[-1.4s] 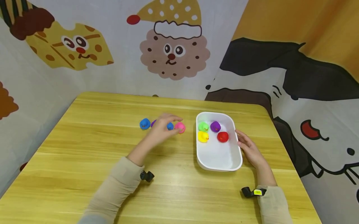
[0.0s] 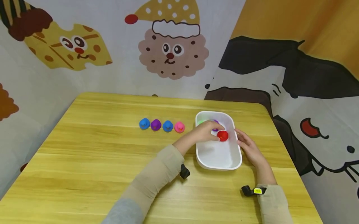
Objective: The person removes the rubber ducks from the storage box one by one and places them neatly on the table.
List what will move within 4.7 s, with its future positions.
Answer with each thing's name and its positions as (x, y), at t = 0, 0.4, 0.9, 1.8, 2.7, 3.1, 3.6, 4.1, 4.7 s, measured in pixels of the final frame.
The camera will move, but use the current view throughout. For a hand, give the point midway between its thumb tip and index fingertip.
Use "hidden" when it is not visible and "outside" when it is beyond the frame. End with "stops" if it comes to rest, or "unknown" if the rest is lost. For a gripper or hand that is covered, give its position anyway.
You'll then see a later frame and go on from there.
red rubber duck: (223, 136) (223, 136) (223, 135) (222, 131) (213, 123) (201, 120) (180, 121) (160, 120) (140, 117)
left hand: (223, 135) (225, 134) (226, 136) (227, 131) (219, 122) (205, 120) (183, 119) (163, 120) (140, 116)

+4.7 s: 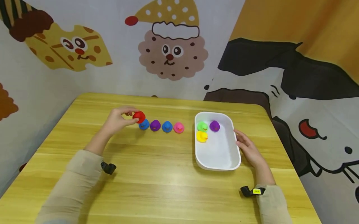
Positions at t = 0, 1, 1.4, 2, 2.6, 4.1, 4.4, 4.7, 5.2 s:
red rubber duck: (139, 117) (131, 121) stops
left hand: (139, 116) (131, 120) (132, 122) (134, 114) (158, 116) (208, 135) stops

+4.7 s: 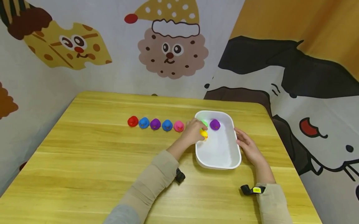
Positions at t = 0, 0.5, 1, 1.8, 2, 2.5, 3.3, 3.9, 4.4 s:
yellow rubber duck: (204, 134) (204, 135) (205, 135) (204, 128) (200, 127) (183, 125) (154, 121) (133, 118) (123, 118)
left hand: (208, 135) (207, 135) (209, 134) (208, 127) (203, 126) (186, 124) (154, 121) (133, 117) (122, 116)

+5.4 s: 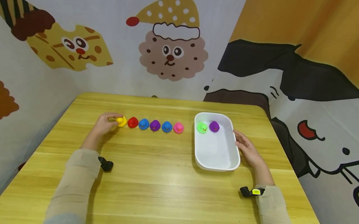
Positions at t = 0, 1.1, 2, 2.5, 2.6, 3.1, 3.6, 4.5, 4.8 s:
left hand: (120, 120) (128, 110) (178, 115) (200, 122) (202, 122) (206, 124) stops

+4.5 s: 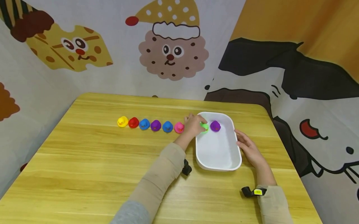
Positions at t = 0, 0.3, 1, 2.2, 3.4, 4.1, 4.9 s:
green rubber duck: (204, 127) (204, 126) (204, 118) (181, 116) (138, 116) (119, 117) (109, 119)
left hand: (208, 126) (209, 125) (207, 116) (182, 116) (137, 116) (117, 116) (107, 118)

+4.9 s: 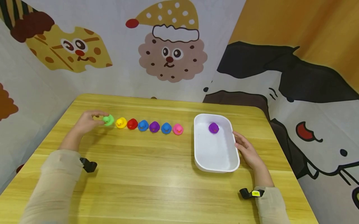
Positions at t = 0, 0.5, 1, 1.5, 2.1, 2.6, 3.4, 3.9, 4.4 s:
left hand: (106, 119) (108, 119) (108, 120) (107, 119) (120, 111) (151, 112) (203, 124) (217, 128) (220, 127)

